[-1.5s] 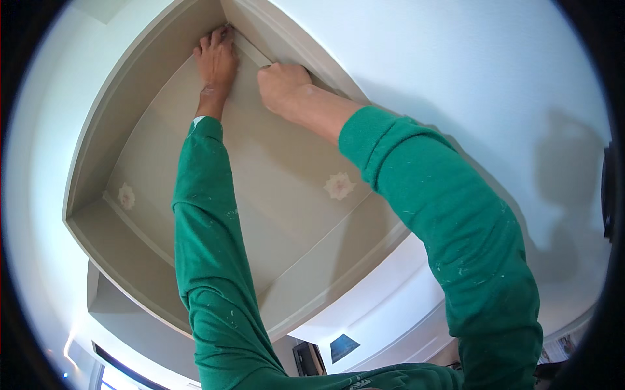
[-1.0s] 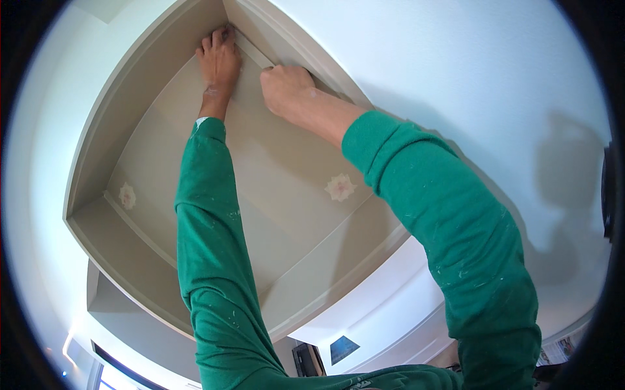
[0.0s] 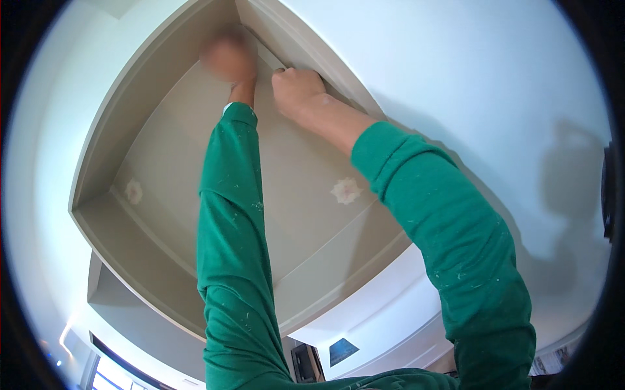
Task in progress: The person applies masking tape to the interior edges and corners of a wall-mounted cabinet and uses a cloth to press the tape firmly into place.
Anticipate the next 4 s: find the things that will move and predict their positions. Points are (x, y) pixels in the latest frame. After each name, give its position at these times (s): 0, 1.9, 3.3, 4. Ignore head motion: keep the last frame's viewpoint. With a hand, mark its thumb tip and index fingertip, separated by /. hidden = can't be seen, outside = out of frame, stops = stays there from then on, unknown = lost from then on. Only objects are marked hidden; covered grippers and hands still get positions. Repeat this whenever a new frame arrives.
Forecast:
left hand: (243, 35)/(236, 33) (236, 27)/(232, 27) (234, 25)/(232, 27) (236, 46)/(240, 31)

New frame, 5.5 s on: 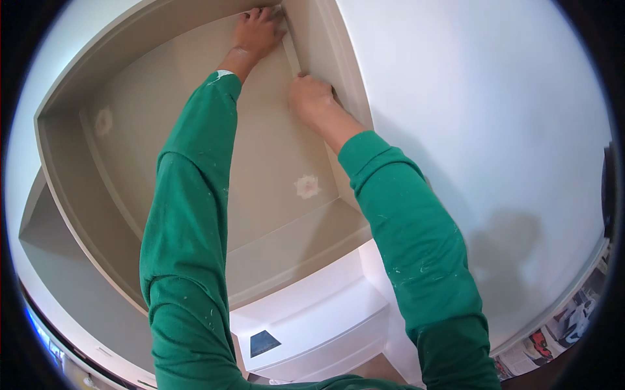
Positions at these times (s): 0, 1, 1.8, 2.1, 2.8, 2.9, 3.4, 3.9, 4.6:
strip of masking tape: (291, 54) (305, 65) (316, 63) (317, 62) (321, 74) (323, 77) (334, 106) (331, 108) (327, 104)
left hand: (282, 30)/(283, 11) (300, 38)/(292, 12) (309, 34)/(302, 7) (310, 32)/(303, 6) (312, 96)/(325, 75) (313, 96)/(326, 76) (315, 98)/(328, 79) (312, 98)/(328, 79) (311, 96)/(324, 74)
right hand: (300, 95)/(303, 85) (320, 108)/(320, 85) (324, 101)/(326, 92) (324, 99)/(327, 91) (324, 101)/(327, 97) (326, 104)/(328, 97) (347, 150)/(347, 125) (335, 153)/(337, 136) (331, 150)/(332, 141)

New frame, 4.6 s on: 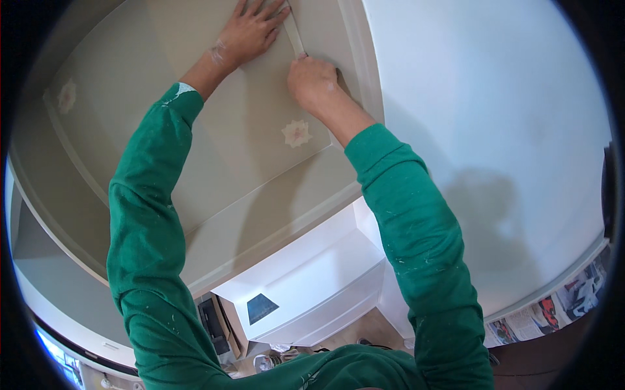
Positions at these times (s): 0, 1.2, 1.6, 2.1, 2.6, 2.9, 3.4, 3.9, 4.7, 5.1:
masking tape roll: hidden hidden hidden hidden hidden (358, 113) (359, 133) hidden hidden (355, 135)
strip of masking tape: (295, 35) (296, 41) (297, 43) (300, 44) (300, 47) (310, 67) (313, 82) (312, 85) (315, 90) (319, 100)
left hand: (276, 29)/(291, 6) (280, 53)/(293, 15) (288, 53)/(305, 19) (285, 67)/(305, 44) (286, 69)/(309, 48) (291, 71)/(307, 50) (290, 70)/(305, 49) (291, 80)/(310, 63) (295, 99)/(314, 79) (298, 111)/(316, 90)
right hand: (303, 83)/(303, 74) (306, 84)/(304, 66) (303, 91)/(301, 79) (304, 86)/(304, 75) (304, 85)/(304, 74) (322, 97)/(319, 73) (326, 133)/(325, 104) (310, 137)/(318, 102) (319, 138)/(321, 107) (327, 137)/(321, 104)

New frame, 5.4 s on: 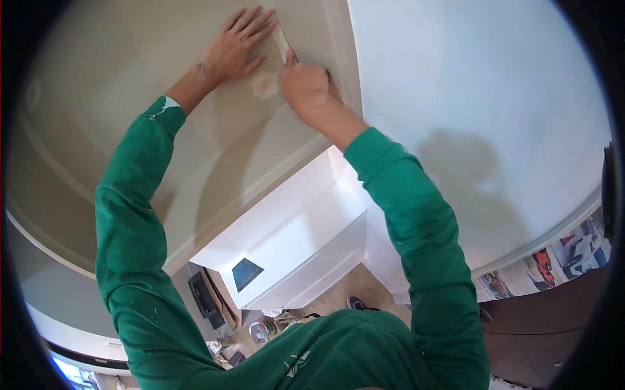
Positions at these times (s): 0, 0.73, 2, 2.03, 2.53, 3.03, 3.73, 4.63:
masking tape roll: (331, 86) (341, 94) (321, 79) (322, 78) (334, 80) (338, 103) (317, 101) (347, 84)
strip of masking tape: (281, 41) (279, 43) (279, 48) (280, 47) (284, 53) (297, 69) (279, 68) (299, 51)
left hand: (261, 54)/(280, 19) (257, 58)/(269, 14) (269, 71)/(283, 43) (269, 71)/(283, 43) (276, 70)/(287, 46) (284, 72)/(288, 43) (299, 80)/(302, 86) (307, 73)/(310, 70)
right hand: (293, 80)/(292, 51) (305, 93)/(294, 54) (299, 103)/(288, 60) (299, 102)/(288, 61) (295, 85)/(293, 56) (315, 83)/(327, 83) (295, 83)/(301, 92) (306, 73)/(324, 67)

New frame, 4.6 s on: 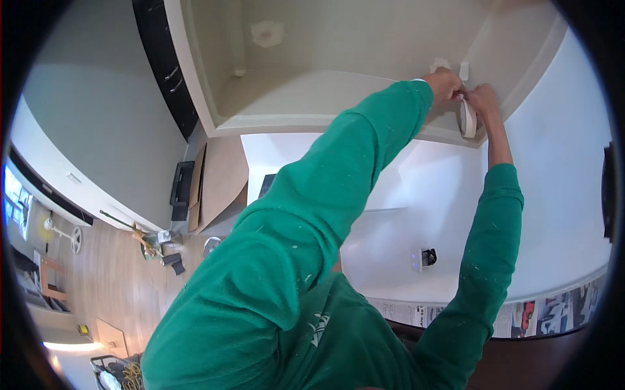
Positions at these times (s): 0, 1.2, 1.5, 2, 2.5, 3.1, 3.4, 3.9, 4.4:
masking tape roll: (468, 117) (380, 83) hidden hidden hidden hidden (412, 97) stops
strip of masking tape: (464, 72) (441, 77) (449, 73) (452, 78) (443, 78) (439, 75) (438, 78) stops
left hand: (459, 90)/(459, 89) (444, 89)/(433, 97) (455, 93)/(442, 101) (453, 89)/(435, 99) (443, 89)/(433, 92) (438, 89)/(431, 94) (436, 88)/(428, 93) stops
right hand: (456, 88)/(467, 95) (381, 71)/(378, 57) (439, 178)/(436, 165) (421, 224)/(420, 216) (413, 234)/(412, 225) (412, 230)/(409, 222) stops

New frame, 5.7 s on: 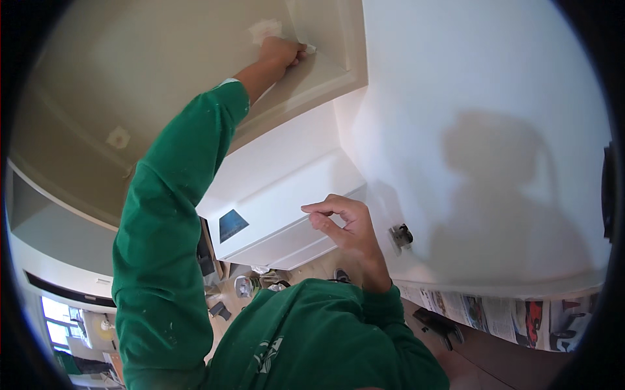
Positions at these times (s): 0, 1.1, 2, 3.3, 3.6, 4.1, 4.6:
left hand: (305, 46)/(302, 53) (307, 43)/(296, 56) (306, 42)/(298, 52) (277, 26)/(296, 7) (281, 44)/(298, 34) (303, 51)/(300, 46) (298, 51)/(302, 47)
right hand: (313, 218)/(306, 207) (320, 220)/(314, 211) (310, 223)/(304, 214) (319, 223)/(312, 214) (322, 222)/(316, 212) (327, 221)/(321, 212) (330, 220)/(324, 211)

